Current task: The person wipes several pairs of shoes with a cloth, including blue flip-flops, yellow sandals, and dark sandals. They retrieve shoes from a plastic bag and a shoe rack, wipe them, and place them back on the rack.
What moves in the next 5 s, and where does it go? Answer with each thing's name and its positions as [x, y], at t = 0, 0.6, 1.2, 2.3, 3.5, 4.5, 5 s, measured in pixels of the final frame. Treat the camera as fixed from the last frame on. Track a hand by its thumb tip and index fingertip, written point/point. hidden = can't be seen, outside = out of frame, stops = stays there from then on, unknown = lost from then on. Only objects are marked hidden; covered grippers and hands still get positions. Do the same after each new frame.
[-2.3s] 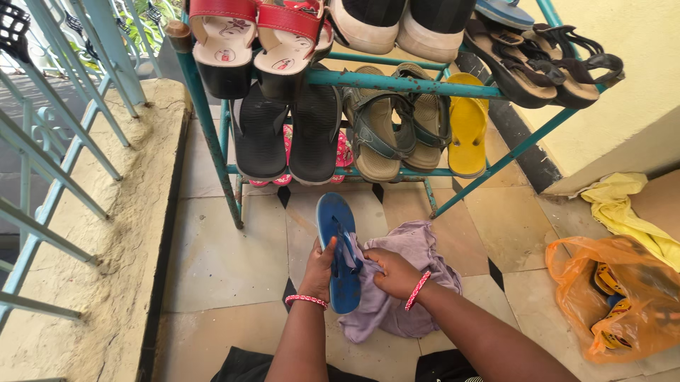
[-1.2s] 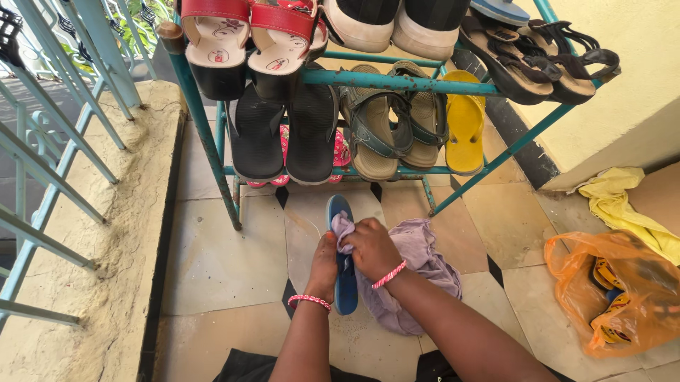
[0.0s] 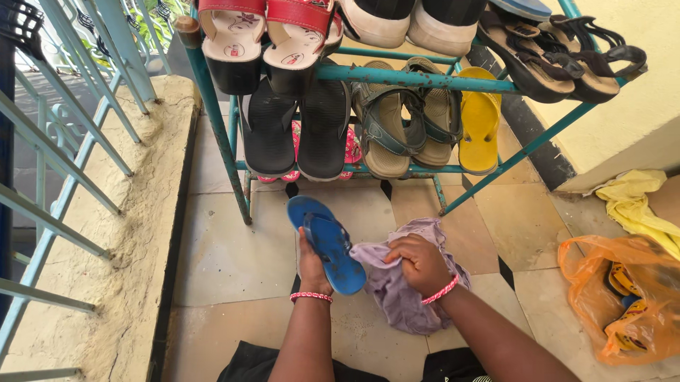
blue flip-flop: [327, 245] [323, 234] [318, 245] [322, 236] [337, 252] [326, 233] [314, 230]
left hand: [298, 229]/[327, 224] [300, 234]/[330, 231] [285, 237]/[316, 228] [301, 231]/[309, 228] [308, 235]/[339, 232] [307, 231]/[332, 231] [294, 239]/[322, 230]
right hand: [403, 265]/[384, 259] [327, 306]/[334, 257] [395, 298]/[381, 304] [372, 300]/[353, 283] [382, 268]/[368, 258] [322, 287]/[336, 243] [328, 284]/[318, 255]

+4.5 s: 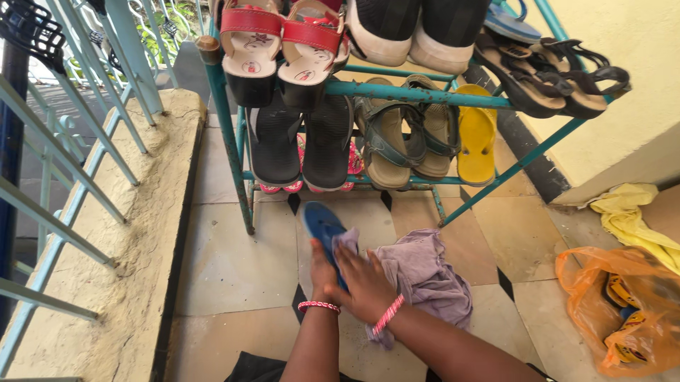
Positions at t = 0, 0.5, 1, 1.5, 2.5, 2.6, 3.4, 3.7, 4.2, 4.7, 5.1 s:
blue flip-flop: [327, 239] [316, 235] [330, 260] [544, 203] [534, 20] [530, 22] [559, 33] stops
purple cloth: [416, 281] [414, 281] [423, 276] [398, 273] stops
orange plastic bag: [623, 308] [623, 308] [623, 308] [623, 308] [623, 308] [623, 308] [623, 308] [623, 308] [623, 308] [616, 286] [612, 284]
yellow child's sandal: [627, 340] [627, 340] [627, 340] [627, 340] [627, 340] [627, 340] [627, 340] [627, 340] [627, 340] [609, 295] [560, 262]
left hand: [310, 237]/[334, 236] [297, 244]/[325, 236] [301, 257]/[327, 243] [421, 206]/[403, 180] [434, 148]/[449, 103] [432, 148]/[448, 102] [435, 135]/[447, 99] [435, 144]/[443, 109] [527, 253]/[541, 228] [544, 284]/[543, 266] [529, 298]/[541, 282]
right hand: [326, 290]/[339, 248] [331, 288]/[322, 259] [371, 321]/[370, 276] [588, 253]/[601, 228] [551, 71]/[528, 36] [551, 73]/[527, 36] [566, 193]/[557, 181] [532, 237]/[524, 226] [570, 300]/[573, 298] [574, 291]/[594, 294] [574, 285]/[575, 278]

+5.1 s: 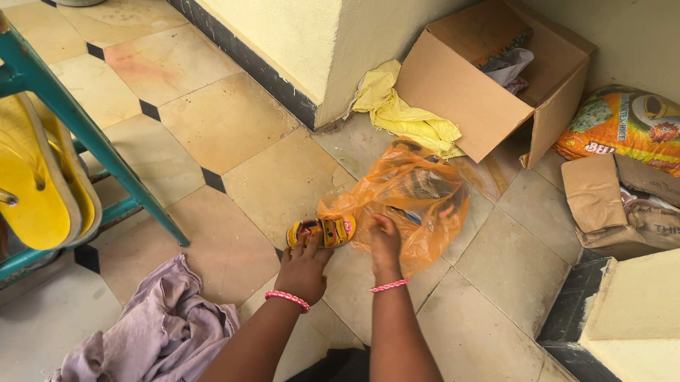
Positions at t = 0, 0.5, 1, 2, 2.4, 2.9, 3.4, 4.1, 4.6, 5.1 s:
purple cloth: [154, 331] [154, 331] [154, 331] [154, 331] [154, 331] [154, 331] [163, 377] outside outside outside
orange plastic bag: [404, 204] [403, 201] [409, 200] [405, 206] [415, 223] stops
yellow child's sandal: [322, 231] [285, 246] [263, 253] [248, 258] [257, 260] [257, 277] stops
yellow child's sandal: hidden hidden hidden hidden [350, 249] [76, 368] outside outside outside outside
left hand: [320, 281]/[329, 251] [290, 279]/[297, 251] [284, 284]/[280, 252] [286, 312]/[268, 271] [260, 285]/[271, 257] outside/[61, 342] outside outside outside outside
right hand: [372, 224]/[373, 213] [375, 221]/[392, 200] [395, 200]/[403, 189] [383, 224]/[390, 206] [357, 267]/[356, 251] outside [138, 376]/[148, 311] [43, 342]/[49, 335] outside outside

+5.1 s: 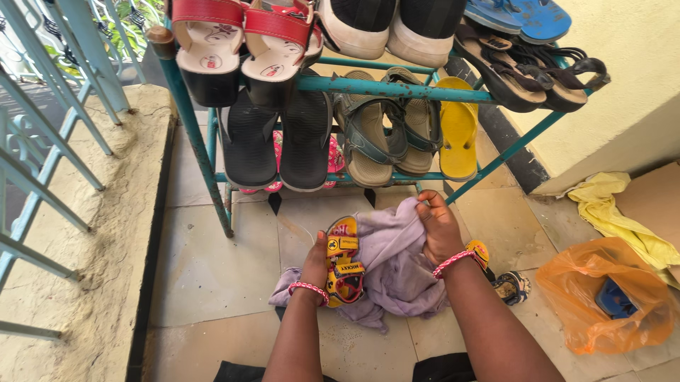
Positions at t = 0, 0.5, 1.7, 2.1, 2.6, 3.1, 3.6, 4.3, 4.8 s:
purple cloth: [388, 263] [382, 281] [377, 293] [379, 291] [378, 295] [378, 293] [383, 296] [378, 294] [370, 299]
left hand: [320, 232]/[345, 239] [332, 232]/[348, 236] [334, 234]/[337, 234] [347, 244]/[348, 247] [338, 237]/[343, 238] [325, 234]/[338, 237] [325, 236]/[342, 243] [329, 236]/[346, 242] [316, 235]/[338, 232]
right hand: [417, 208]/[418, 201] [348, 254]/[351, 221] [358, 252]/[352, 230] [351, 249]/[356, 254] [353, 240]/[347, 238] [343, 258]/[344, 235] [355, 255]/[344, 237] [367, 239]/[367, 227] [346, 241]/[336, 231]

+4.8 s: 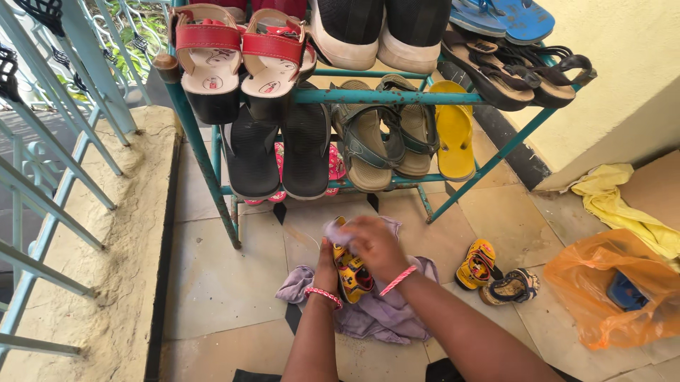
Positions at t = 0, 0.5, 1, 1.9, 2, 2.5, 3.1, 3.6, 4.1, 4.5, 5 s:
purple cloth: [380, 302] [381, 304] [385, 279] [374, 311] [374, 311] [372, 307] [378, 305] [380, 305] [371, 316] stops
yellow child's sandal: [351, 267] [346, 266] [317, 247] [335, 247] [335, 241] [321, 241] [332, 240] [333, 242] [321, 244] [322, 238] [325, 239]
left hand: [325, 241]/[347, 237] [323, 237]/[343, 233] [296, 242]/[304, 237] [312, 237]/[323, 224] [316, 235]/[321, 223] [281, 242]/[309, 226] [312, 232]/[329, 226] [311, 237]/[336, 230] [295, 239]/[322, 229] [303, 236]/[318, 227] [300, 238]/[327, 228]
right hand: [354, 245]/[344, 235] [355, 255]/[343, 246] [336, 278]/[318, 261] [356, 288]/[345, 280] [362, 280]/[355, 277] [358, 257]/[354, 237] [384, 259]/[365, 253] [389, 242]/[374, 230] [373, 281]/[350, 256] [350, 276]/[339, 256] [356, 284]/[336, 262]

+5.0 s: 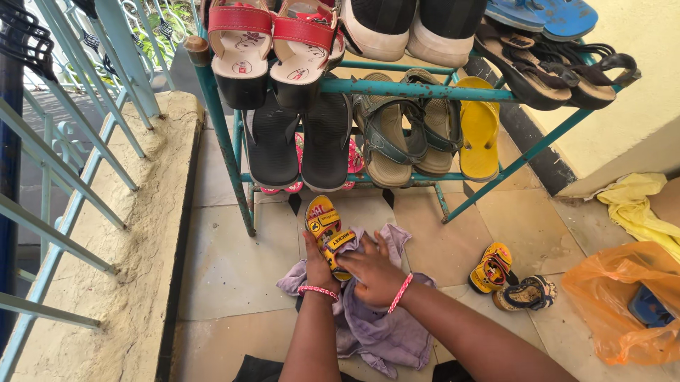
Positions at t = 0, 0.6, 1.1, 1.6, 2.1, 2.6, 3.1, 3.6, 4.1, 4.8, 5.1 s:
purple cloth: [377, 316] [382, 302] [373, 314] [383, 309] [411, 302] [591, 324] outside outside [413, 330] [411, 339] [429, 317]
yellow child's sandal: [330, 237] [328, 236] [328, 241] [363, 256] [376, 269] [402, 295] outside [493, 254] [393, 241] [398, 249] [394, 250]
left hand: [305, 234]/[332, 226] [300, 233]/[327, 224] [295, 237]/[320, 224] [344, 238]/[357, 242] [349, 249]/[375, 255] [371, 279]/[389, 253] outside [449, 244]/[470, 227] [368, 231]/[383, 226] [399, 238]/[385, 236] [395, 236]/[380, 228]
right hand: [359, 283]/[341, 260] [394, 248]/[382, 238] [380, 272]/[365, 268] [388, 254]/[369, 244] [448, 239]/[428, 228] outside outside [656, 274]/[679, 253] [407, 310]/[410, 282] [402, 301]/[399, 292] [458, 255]/[449, 235]

